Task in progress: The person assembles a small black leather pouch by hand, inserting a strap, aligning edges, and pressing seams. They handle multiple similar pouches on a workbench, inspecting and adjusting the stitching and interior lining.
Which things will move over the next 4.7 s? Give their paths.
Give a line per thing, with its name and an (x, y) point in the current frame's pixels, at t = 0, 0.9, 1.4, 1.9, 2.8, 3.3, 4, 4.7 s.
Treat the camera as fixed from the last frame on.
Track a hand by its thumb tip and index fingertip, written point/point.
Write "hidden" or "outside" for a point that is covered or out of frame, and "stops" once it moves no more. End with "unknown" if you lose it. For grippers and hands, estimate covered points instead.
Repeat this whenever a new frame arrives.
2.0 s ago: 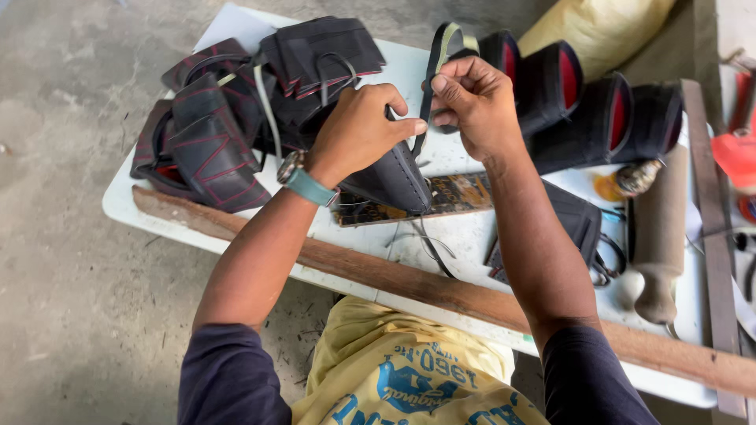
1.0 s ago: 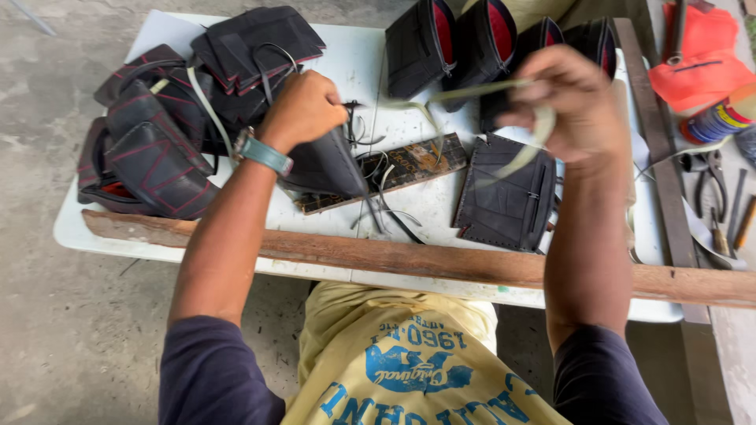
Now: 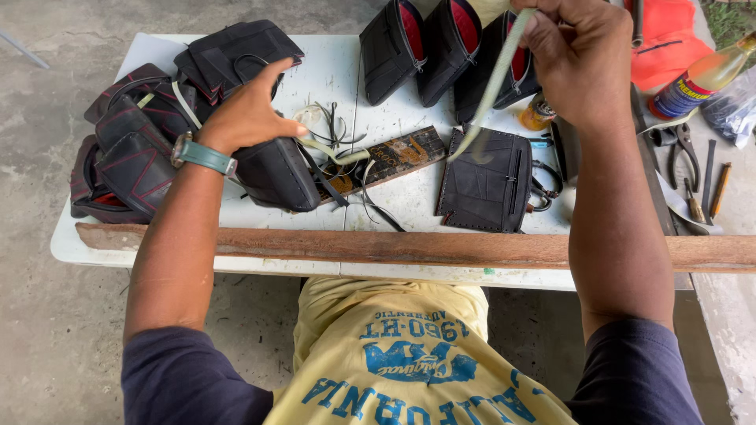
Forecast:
black leather pouch with red lining: (278, 171) (390, 165) (411, 154) (410, 142) (412, 144) (379, 83) (395, 67) (363, 139)
black strap with pale underside: (502, 65) (451, 136) (428, 109) (437, 103) (430, 103) (482, 73) (436, 102) hidden
left hand: (303, 127)/(285, 69) (412, 89)/(412, 108) (360, 65)/(409, 97) (384, 100)/(390, 84) (382, 101)/(389, 81) (305, 46)/(311, 28) (319, 41)/(325, 29) (297, 78)/(325, 96)
right hand: (515, 17)/(513, 6) (443, 109)/(446, 105) (425, 116)/(420, 100) (464, 119)/(458, 90) (460, 112)/(461, 97) (512, 125)/(506, 133) (436, 102)/(429, 90) unknown

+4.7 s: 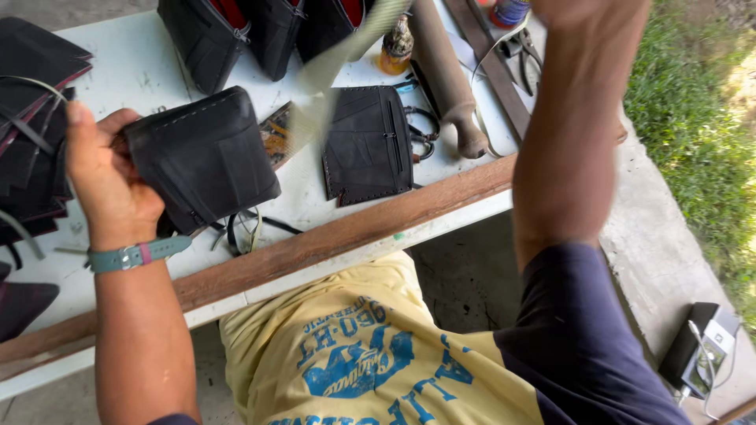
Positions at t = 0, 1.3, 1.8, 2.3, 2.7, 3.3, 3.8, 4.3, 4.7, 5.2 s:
black leather pouch with red lining: (203, 159) hidden (15, 179) (201, 123) (183, 170) (284, 142) (289, 137) (290, 134) (241, 118) (212, 81)
long strap with pale underside: (240, 230) (232, 202) (152, 88) (195, 66) (237, 32) (130, 73) (248, 107) (301, 104) (260, 29) (265, 60)

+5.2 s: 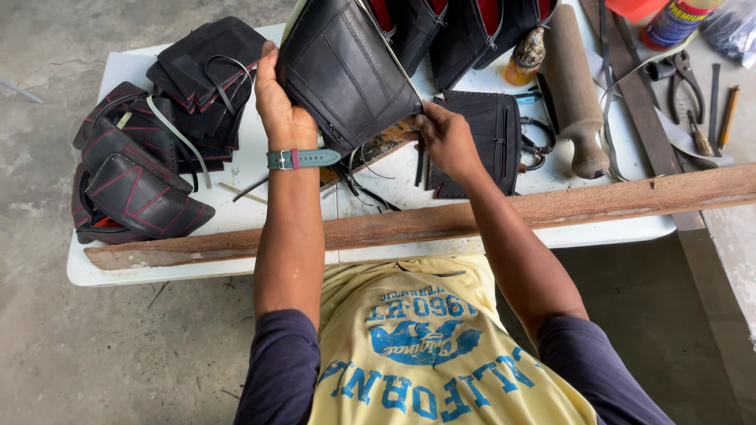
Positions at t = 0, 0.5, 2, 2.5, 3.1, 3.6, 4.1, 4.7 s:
black leather pouch with red lining: (346, 73) (347, 75) (250, 120) (238, 121) (223, 123) (242, 101) (301, 89) (277, 145)
long strap with pale underside: (396, 59) (409, 80) (605, 102) stops
dark strap with pale underside: (360, 189) (360, 189) (360, 189) (360, 189) (360, 189) (360, 189) (360, 189) (358, 170)
thin curved leather trimming: hidden hidden (424, 252) (419, 269) (402, 161) (399, 180) stops
left hand: (269, 51)/(272, 40) (272, 55)/(287, 47) (146, 95)/(178, 61) unknown
right hand: (419, 117)/(408, 105) (407, 98)/(396, 88) (659, 97)/(673, 73) (444, 278)/(441, 266) (427, 171)/(420, 165) (347, 123)/(345, 116) (362, 69)/(360, 71) (374, 116)/(376, 119)

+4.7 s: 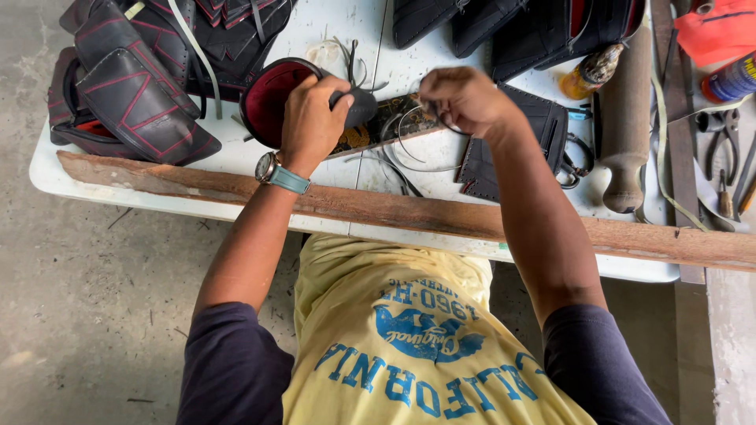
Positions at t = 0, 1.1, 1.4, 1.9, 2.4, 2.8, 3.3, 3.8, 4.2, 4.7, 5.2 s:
black leather pouch with red lining: (307, 100) (379, 60) (398, 64) (456, 95) (461, 73) (374, 71) (349, 10) (378, 11) (454, 97) (447, 39) (427, 37)
dark strap with pale underside: (396, 153) outside outside (463, 13) (351, 73) (440, 125) (419, 39) (417, 49) (454, 86) (452, 58) (422, 22)
left hand: (352, 99)/(346, 88) (472, 87)/(436, 47) (469, 67)/(442, 53) (483, 64)/(449, 54) (447, 41)/(436, 42) (429, 74)/(415, 65) (422, 36)/outside (424, 66)/(416, 36) (464, 79)/(454, 56) (465, 35)/(457, 36) (430, 23)/(422, 24)
right hand: (422, 93)/(423, 97) outside outside outside (322, 126)/(321, 111) (456, 11)/(454, 11) (428, 43)/(424, 42) (426, 52)/(424, 65) (435, 61)/(453, 79) (428, 143)/(426, 132) (476, 92)/(480, 86)

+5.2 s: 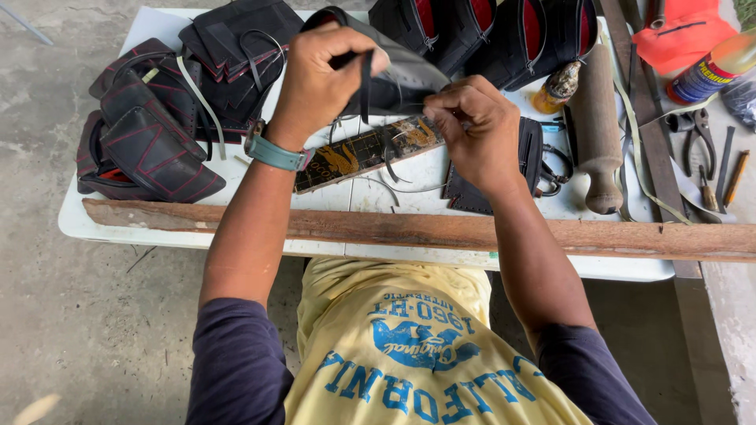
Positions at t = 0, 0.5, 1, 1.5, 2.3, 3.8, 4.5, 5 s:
black leather pouch with red lining: (384, 71) (339, 58) (358, 53) (374, 67) (395, 116) (359, 68) (368, 67) (223, 110)
dark strap with pale underside: (376, 59) (320, 49) (352, 55) (369, 81) (439, 95) (450, 93) (447, 93) (517, 57)
left hand: (385, 60)/(379, 62) (322, 21)/(318, 24) (350, 19)/(342, 22) (368, 42)/(363, 42) (372, 88)/(404, 72) (274, 47)/(284, 21) (293, 38)/(301, 21) (128, 85)/(169, 78)
right hand: (432, 111)/(434, 106) (424, 167)/(425, 144) (341, 136)/(358, 113) (354, 164)/(360, 164) (420, 88)/(429, 89) (455, 117)/(453, 111) (437, 114)/(431, 114) (543, 96)/(535, 104)

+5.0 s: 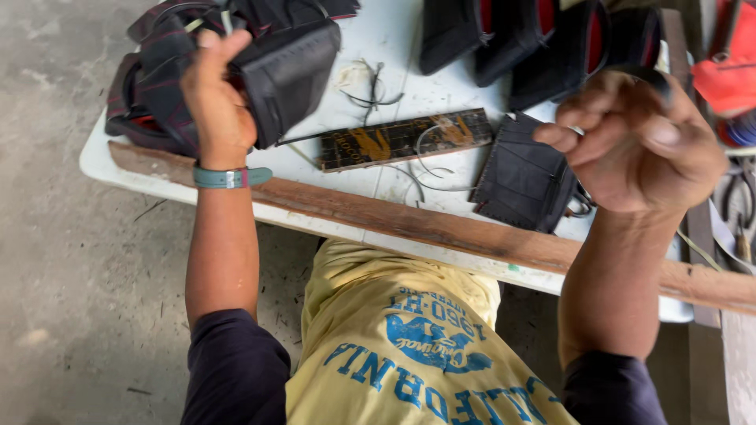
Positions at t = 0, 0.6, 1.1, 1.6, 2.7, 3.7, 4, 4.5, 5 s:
black leather pouch with red lining: (283, 77) (152, 102) (266, 98) (419, 46) (435, 21) (465, 34) stops
flat black leather pouch with zipper: (526, 175) (526, 175) (526, 175) (526, 175) (534, 188) (522, 165) (492, 146) (451, 149) (484, 220)
dark strap with pale underside: (644, 80) (293, 16) (324, 39) (372, 73) stops
left hand: (203, 37)/(240, 35) (13, 122)/(72, 83) (231, 90)/(218, 65) (419, 80)/(427, 69) (435, 56)/(435, 57) (511, 135)/(501, 88) (477, 115)/(465, 75) (444, 126)/(428, 82) (486, 188)/(492, 144)
right hand: (656, 126)/(648, 135) (301, 21)/outside (407, 226)/(396, 216) (428, 201)/(433, 176) (556, 215)/(582, 192) (595, 188)/(602, 155) (576, 194)/(583, 169) (535, 197)/(537, 176) (481, 206)/(478, 187)

